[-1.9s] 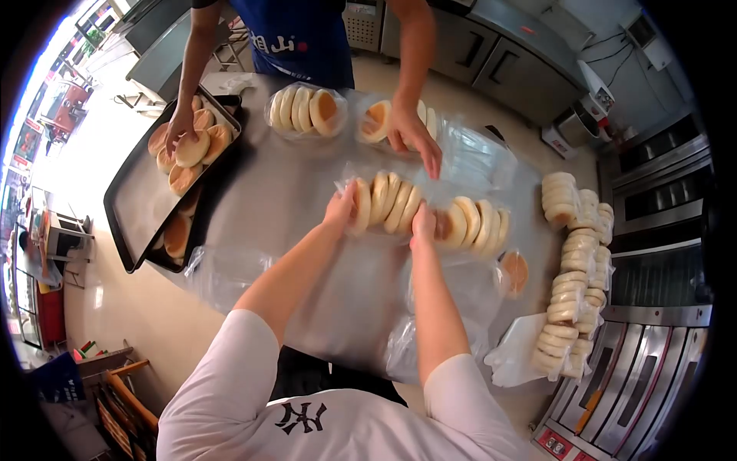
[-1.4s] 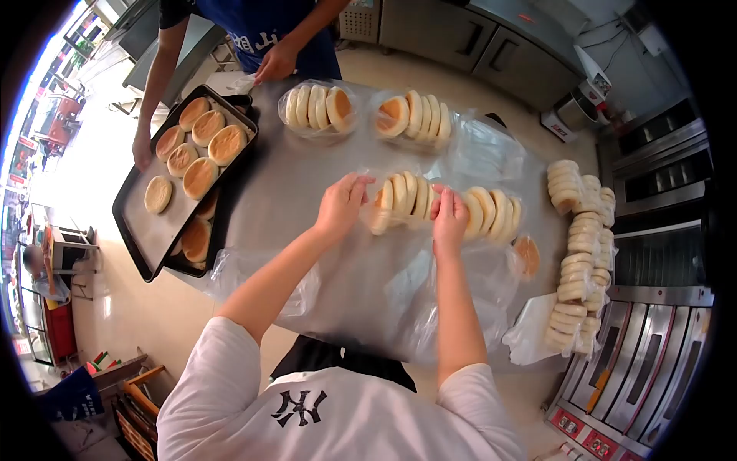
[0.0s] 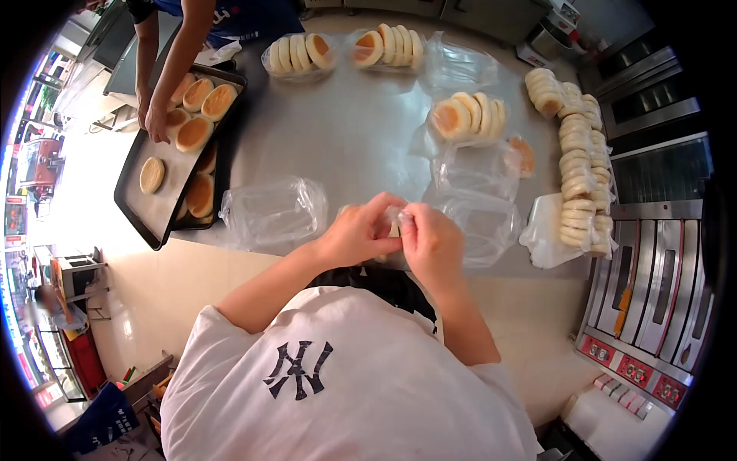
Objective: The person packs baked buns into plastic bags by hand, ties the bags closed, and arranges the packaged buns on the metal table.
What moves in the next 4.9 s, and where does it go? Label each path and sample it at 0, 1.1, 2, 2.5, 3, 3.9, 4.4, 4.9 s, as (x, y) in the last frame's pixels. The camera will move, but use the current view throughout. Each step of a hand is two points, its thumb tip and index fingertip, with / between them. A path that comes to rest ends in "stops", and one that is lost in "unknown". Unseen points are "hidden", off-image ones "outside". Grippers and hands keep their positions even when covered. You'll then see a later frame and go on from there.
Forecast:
clear bag of buns: (386, 236) (351, 230) (351, 228) (352, 229) (359, 227) (355, 226) (356, 224) (360, 228)
left hand: (397, 245)/(401, 208) (373, 242)/(380, 235) (360, 233)/(364, 227) (359, 235)/(363, 229) (339, 240)/(331, 240) (355, 237)/(350, 233) (352, 230)/(346, 230) (350, 231)/(347, 232)
right hand: (404, 217)/(408, 217) (386, 242)/(387, 238) (361, 224)/(361, 207) (367, 219)/(369, 199) (396, 195)/(400, 197) (364, 215)/(368, 217) (364, 220)/(370, 221) (368, 234)/(373, 237)

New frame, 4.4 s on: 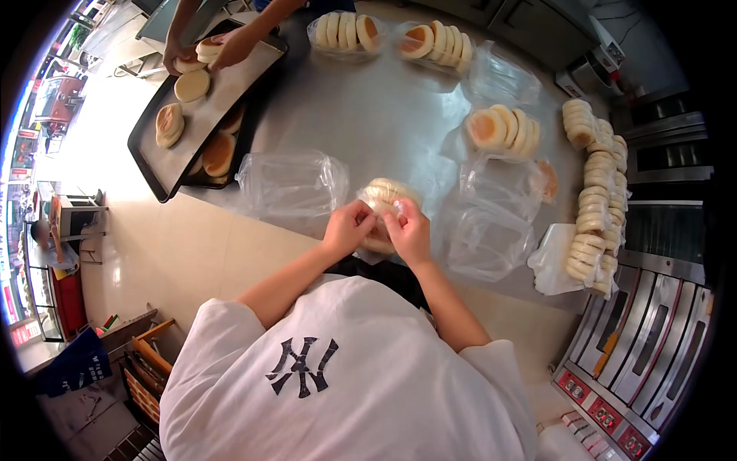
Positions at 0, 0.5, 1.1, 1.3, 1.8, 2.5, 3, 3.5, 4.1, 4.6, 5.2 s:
clear bag of buns: (383, 213) (385, 218) (389, 220) (390, 221) (389, 224) (389, 221) (389, 219) (395, 216) (389, 219) (390, 218) (585, 191)
left hand: (372, 218)/(367, 217) (369, 219)/(366, 219) (386, 223)/(384, 217) (386, 213)/(387, 208) (386, 213)/(387, 182) (394, 228)/(390, 226) (389, 229)/(390, 225) (389, 231)/(393, 228) (377, 219)/(380, 221) (375, 188)/(378, 200) (587, 174)/(571, 173)
right hand: (388, 210)/(393, 213) (388, 225)/(392, 229) (393, 227)/(395, 228) (389, 228)/(392, 228) (387, 231)/(389, 229) (399, 223)/(410, 220) (396, 223)/(404, 211) (399, 215)/(395, 210) (404, 216)/(406, 215) (414, 210)/(416, 212) (607, 194)/(605, 183)

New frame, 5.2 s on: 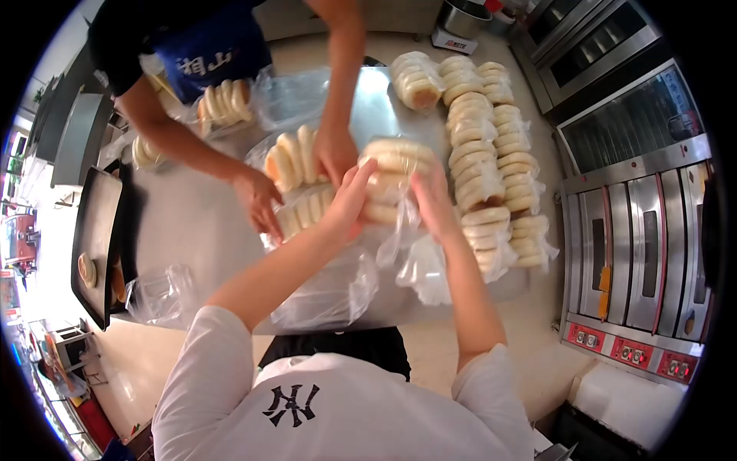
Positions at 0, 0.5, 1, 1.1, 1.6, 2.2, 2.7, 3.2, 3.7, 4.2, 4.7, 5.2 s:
clear bag of buns: (394, 181) (426, 126) stops
clear bag of buns: (304, 217) (304, 217) (304, 217) (313, 224) (310, 224) (245, 251) (214, 270) (202, 298) (196, 325) (188, 313) (189, 330) (215, 315)
left hand: (372, 162)/(373, 166) (408, 109)/(417, 117) (258, 242)/(240, 234) (275, 247)/(255, 230) (267, 237)/(264, 248) (216, 239)/(222, 245) (192, 275)/(189, 267) (221, 284)/(212, 263) (196, 293)/(209, 300) (191, 338)/(189, 335) (180, 334)/(173, 332) (200, 338)/(202, 343)
right hand: (413, 171)/(422, 149) (436, 117)/(446, 110) (362, 213)/(361, 211) (355, 217)/(355, 212) (350, 210)/(354, 209) (224, 242)/(223, 235) (186, 274)/(186, 270) (180, 280)/(182, 278) (196, 301)/(188, 295) (202, 348)/(198, 346) (203, 321)/(168, 298) (224, 281)/(230, 281)

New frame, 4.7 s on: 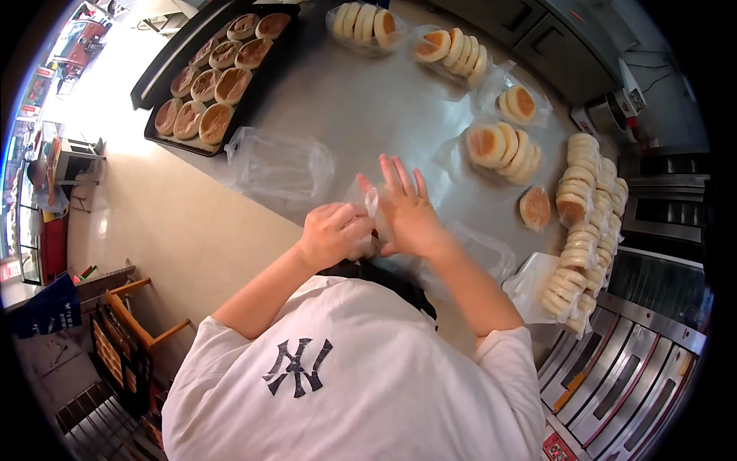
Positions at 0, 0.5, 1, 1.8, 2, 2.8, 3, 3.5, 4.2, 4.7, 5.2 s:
clear bag of buns: (366, 230) (369, 226) (349, 235) (341, 229) (343, 229) (347, 227) (348, 229) (342, 228) (343, 227) (337, 223) (348, 229)
left hand: (364, 230)/(366, 225) (330, 239)/(323, 244) (309, 226)/(315, 242) (332, 253)/(340, 243) (331, 244)/(329, 240) (329, 229)/(332, 227) (331, 235)/(334, 234) (341, 194)/(332, 203) (329, 244)/(332, 241) (332, 242)/(333, 237) (329, 237)/(325, 237)
right hand: (386, 229)/(368, 183) (417, 203)/(419, 206) (384, 223)/(378, 215) (373, 226)/(365, 230) (345, 232)/(344, 233) (326, 247)/(332, 250) (327, 250)/(333, 252) (329, 241)/(335, 240) (332, 240)/(342, 237) (316, 235)/(333, 235) (339, 257)/(344, 265)

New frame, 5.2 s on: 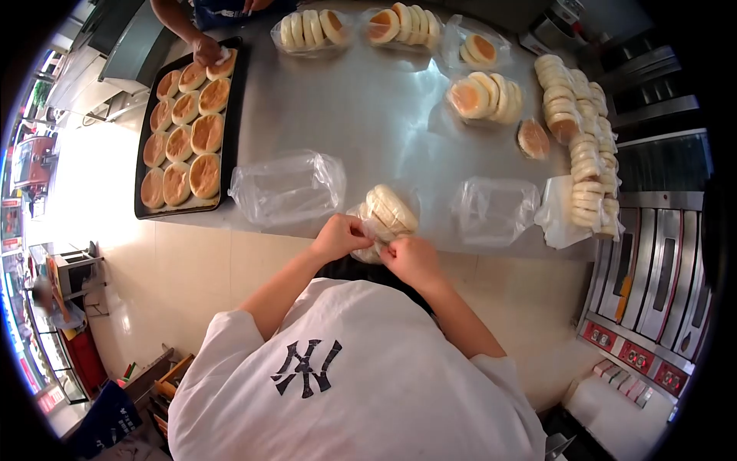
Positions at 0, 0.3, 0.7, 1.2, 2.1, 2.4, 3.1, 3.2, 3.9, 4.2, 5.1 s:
clear bag of buns: (386, 221) (388, 219) (388, 217) (387, 220) (570, 159) (561, 155) stops
open empty clear plastic bag: (495, 211) (495, 211) (495, 211) (495, 211) (495, 211) (495, 211) (429, 152) (383, 121) (288, 125) (282, 122) (282, 122)
left hand: (371, 237)/(366, 239) (374, 235)/(377, 229) (371, 222)/(374, 224) (365, 202)/(363, 187) (569, 138)/(555, 142) (570, 167)/(565, 153) (392, 178)/(385, 152) (340, 150)/(333, 118) (272, 130)/(270, 132) (395, 165)/(398, 161) (532, 223)/(526, 225)
right hand: (388, 252)/(396, 257) (385, 225)/(378, 220) (384, 226)/(385, 221) (409, 228)/(429, 207) (585, 166)/(582, 163) (576, 201)/(577, 198) (476, 169)/(473, 159) (433, 139)/(432, 127) (322, 117)/(319, 114) (525, 208)/(530, 203) (564, 221)/(578, 207)

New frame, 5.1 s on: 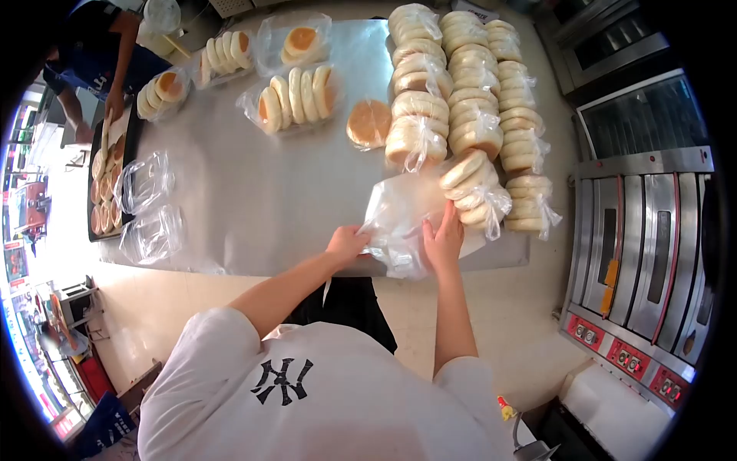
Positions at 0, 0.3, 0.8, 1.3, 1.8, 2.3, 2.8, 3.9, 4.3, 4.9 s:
stack of flat plastic bags: (409, 221) (355, 230) (338, 230) (323, 233) stops
thin clear plastic bag: hidden hidden hidden (263, 276) (206, 236) (216, 229) (186, 213) (123, 140) (180, 157) (202, 158)
left hand: (371, 233)/(372, 235) (309, 254)/(312, 256) (293, 258)/(299, 256) (271, 293)/(242, 231) (204, 245)/(216, 247) (189, 227)/(180, 225) (194, 248)/(192, 230) (98, 181)/(91, 174) (155, 167)/(152, 157) (191, 183)/(193, 163)
right hand: (427, 223)/(451, 199) (404, 225)/(431, 204) (352, 227)/(354, 223) (265, 280)/(264, 276) (237, 272)/(227, 258) (231, 228)/(234, 231) (191, 222)/(205, 234) (156, 124)/(167, 116) (205, 111)/(209, 97) (208, 162)/(207, 155)

